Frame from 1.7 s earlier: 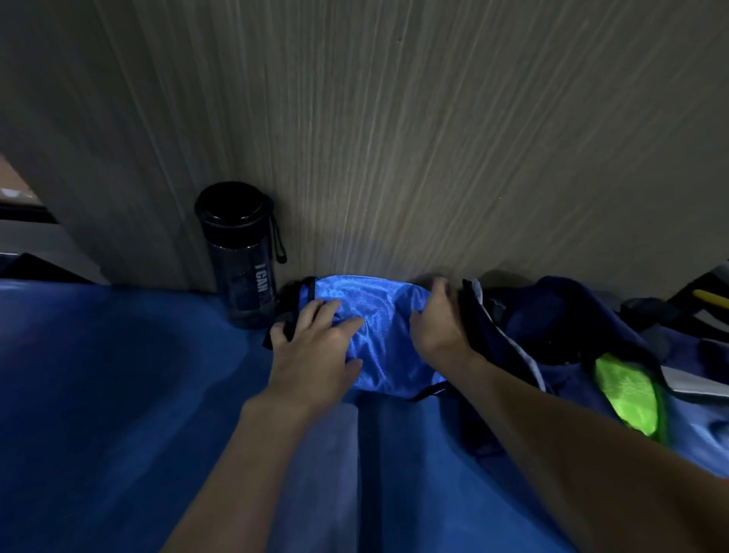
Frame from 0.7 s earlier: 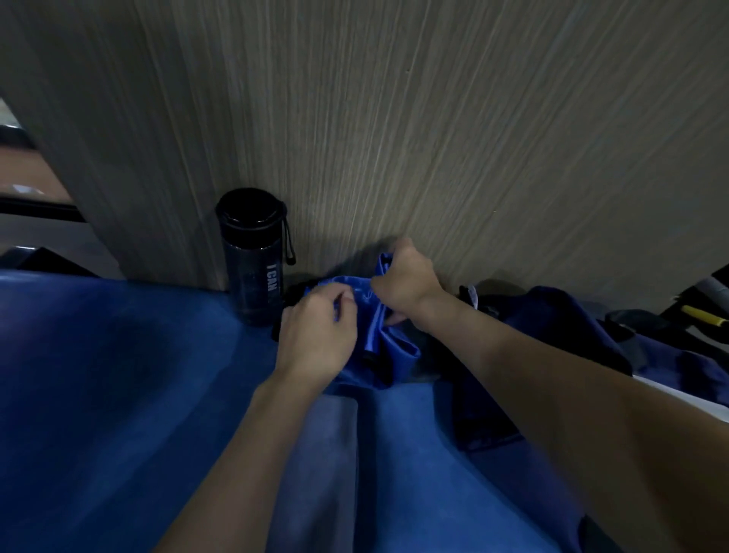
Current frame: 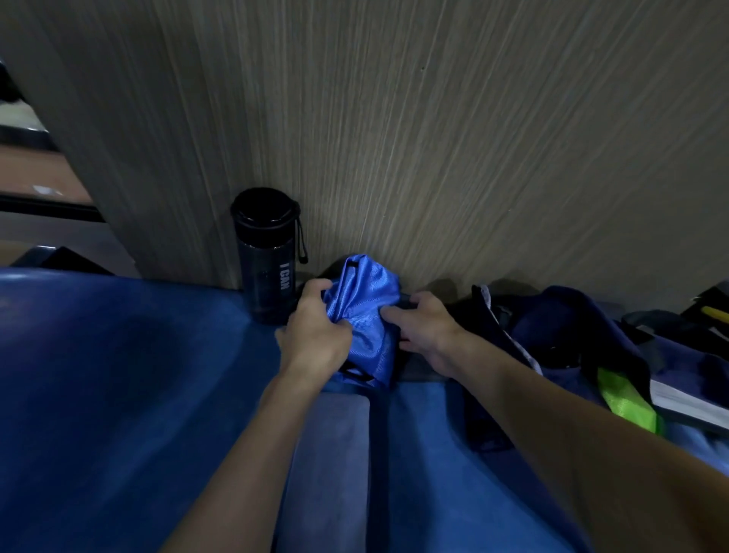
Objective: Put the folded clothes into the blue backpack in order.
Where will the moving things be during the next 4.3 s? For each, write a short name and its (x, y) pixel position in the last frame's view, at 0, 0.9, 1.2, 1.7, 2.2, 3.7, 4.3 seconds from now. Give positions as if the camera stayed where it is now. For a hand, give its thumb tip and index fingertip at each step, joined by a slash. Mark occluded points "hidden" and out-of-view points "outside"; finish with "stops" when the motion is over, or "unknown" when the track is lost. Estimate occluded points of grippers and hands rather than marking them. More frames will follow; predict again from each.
shiny blue folded garment: (364, 319) (409, 294) (530, 338) outside outside outside outside
navy blue duffel bag: (615, 376) (615, 376) (615, 376) (615, 376) (615, 376) (713, 489) outside
left hand: (342, 327)/(343, 286) (404, 312)/(391, 281) (508, 363)/(509, 321) outside outside outside/(681, 427) outside
right hand: (377, 309)/(399, 302) (415, 270)/(413, 257) (568, 305)/(570, 265) outside outside outside outside

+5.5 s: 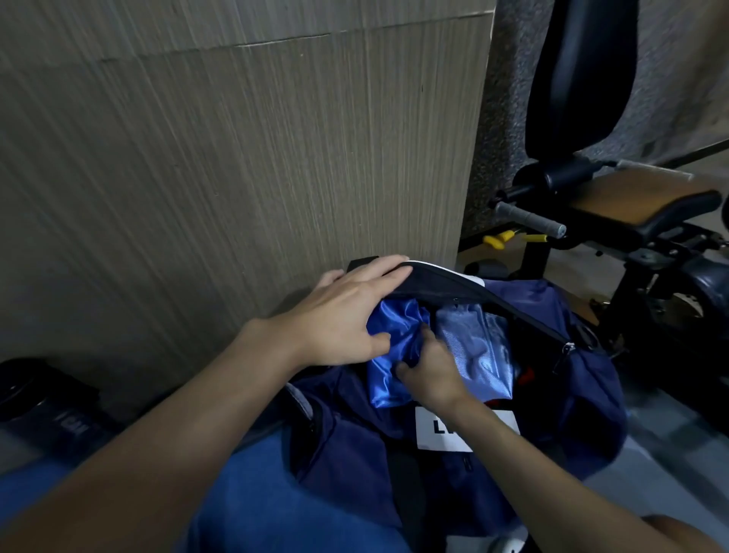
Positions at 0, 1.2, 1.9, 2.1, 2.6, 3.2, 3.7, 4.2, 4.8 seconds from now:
shiny blue folded garment: (398, 345) (378, 350) (380, 346) (379, 346) (379, 344) (395, 366) stops
dark gray folded garment: (240, 429) (240, 429) (240, 429) (240, 429) (240, 429) (240, 429) (151, 433) (162, 432) (136, 446)
navy blue duffel bag: (456, 393) (465, 399) (467, 401) (466, 400) (461, 394) (465, 353) stops
left hand: (390, 338)/(408, 262) (344, 356)/(379, 285) (346, 350)/(378, 274) (343, 354)/(376, 277) (354, 348)/(378, 278) (197, 431)/(210, 406) (167, 449)/(179, 425) (169, 454)/(180, 428) (144, 458)/(154, 457)
right hand: (398, 363)/(417, 323) (362, 372)/(369, 329) (364, 379)/(379, 329) (361, 370)/(387, 327) (374, 370)/(391, 330) (234, 472)/(229, 458) (233, 405)/(259, 378) (236, 395)/(280, 344) (206, 413)/(248, 374)

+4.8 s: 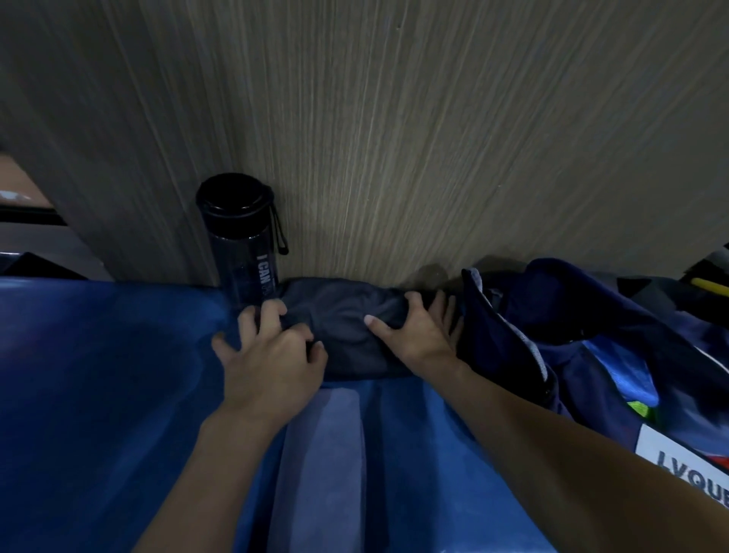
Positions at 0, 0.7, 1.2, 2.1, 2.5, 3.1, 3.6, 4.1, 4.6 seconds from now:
dark gray folded garment: (347, 326) (362, 327) (326, 331) (331, 322) (327, 321) (358, 309) (489, 307) outside outside
left hand: (321, 337)/(318, 338) (326, 334)/(328, 304) (291, 304)/(307, 303) (329, 306)/(301, 297) (310, 314)/(331, 310) (330, 313)/(345, 293) (508, 317)/(466, 268) outside outside
right hand: (366, 317)/(405, 295) (415, 317)/(414, 303) (325, 289)/(331, 267) (343, 332)/(359, 249) (344, 323)/(363, 254) (355, 287)/(367, 277) (514, 274)/(511, 257) outside outside

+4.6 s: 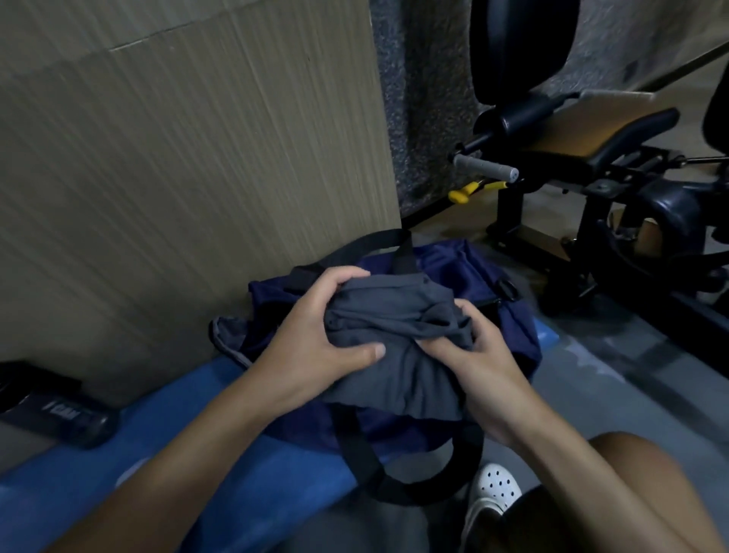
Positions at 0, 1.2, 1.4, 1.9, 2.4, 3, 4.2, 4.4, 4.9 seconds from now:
dark gray folded garment: (399, 344) (459, 359) (445, 357) (396, 308) (391, 306) (404, 302) (413, 293) (411, 292) (419, 293)
navy blue duffel bag: (387, 353) (379, 346) (374, 351) (380, 345) (380, 347) (384, 350) (397, 351) (401, 348) (404, 350)
left hand: (387, 349)/(379, 278) (393, 333)/(389, 302) (388, 264)/(391, 247) (384, 216)/(393, 210) (376, 229)/(388, 215) (370, 247)/(377, 213) (351, 277)/(359, 210) (349, 278)/(356, 211) (344, 278)/(359, 213)
right hand: (414, 338)/(417, 310) (483, 330)/(488, 317) (476, 319)/(481, 304) (413, 273)/(424, 258) (391, 301)/(408, 270) (374, 296)/(399, 258) (358, 314)/(379, 269) (357, 312)/(381, 266) (365, 301)/(386, 266)

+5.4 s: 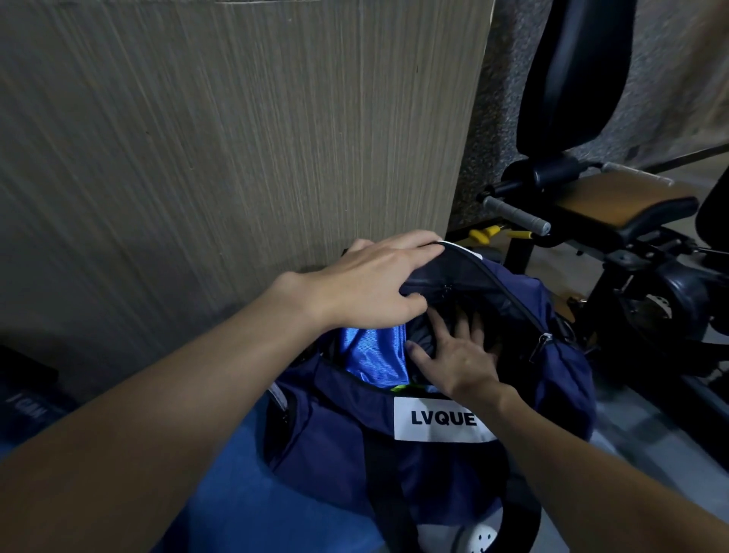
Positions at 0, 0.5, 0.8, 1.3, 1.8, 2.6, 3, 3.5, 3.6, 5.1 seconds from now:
dark gray folded garment: (450, 328) (470, 342) (475, 351) stops
rolled light blue towel: hidden hidden outside outside outside (410, 411) (418, 369) (387, 331) (384, 331) (375, 344)
navy blue duffel bag: (431, 390) (429, 377) (447, 366) (447, 366) (447, 366) (433, 380) (434, 391) (434, 387) (436, 387) (433, 392)
left hand: (422, 295)/(441, 241) (395, 317)/(420, 264) (248, 421)/(273, 387) outside outside (343, 375)/(347, 349) (352, 309)/(361, 273) (353, 292)/(365, 249) (349, 298)/(363, 250) (355, 311)/(374, 246)
right hand: (407, 339)/(431, 303) (402, 375)/(414, 349) (299, 502)/(305, 481) outside/(199, 506) (195, 529)/(209, 497) (430, 380)/(430, 356) (406, 364)/(423, 333) (383, 323)/(387, 303) (371, 327)/(387, 293) (356, 368)/(370, 312)

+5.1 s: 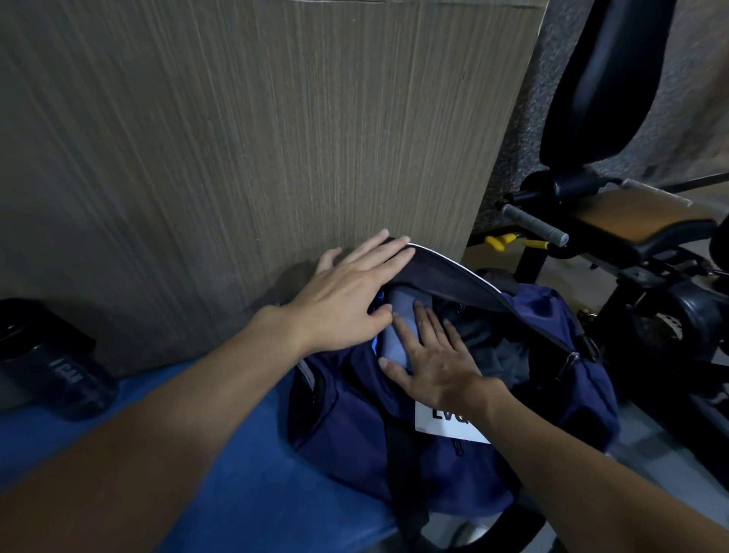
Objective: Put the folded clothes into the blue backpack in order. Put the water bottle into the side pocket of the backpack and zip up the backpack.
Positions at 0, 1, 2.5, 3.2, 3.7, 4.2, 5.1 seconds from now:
rolled light blue towel: (402, 336) (389, 348) stops
dark water bottle with black lid: (55, 361) (55, 361) (154, 359) (183, 391) (226, 370) (224, 385) (224, 385)
navy blue duffel bag: (453, 388) (421, 397) (430, 391) (423, 389) (435, 388) stops
left hand: (388, 303)/(411, 241) (124, 441)/(100, 393) (105, 362)/(25, 372) (174, 395)/(95, 362) (204, 403)/(139, 350) (326, 421)/(321, 410) (301, 448)/(297, 472)
right hand: (382, 358)/(395, 306) (178, 457)/(205, 409) (297, 394)/(310, 365) (308, 407)/(299, 383) (320, 404)/(315, 378) (335, 403)/(326, 398) (358, 395)/(348, 401)

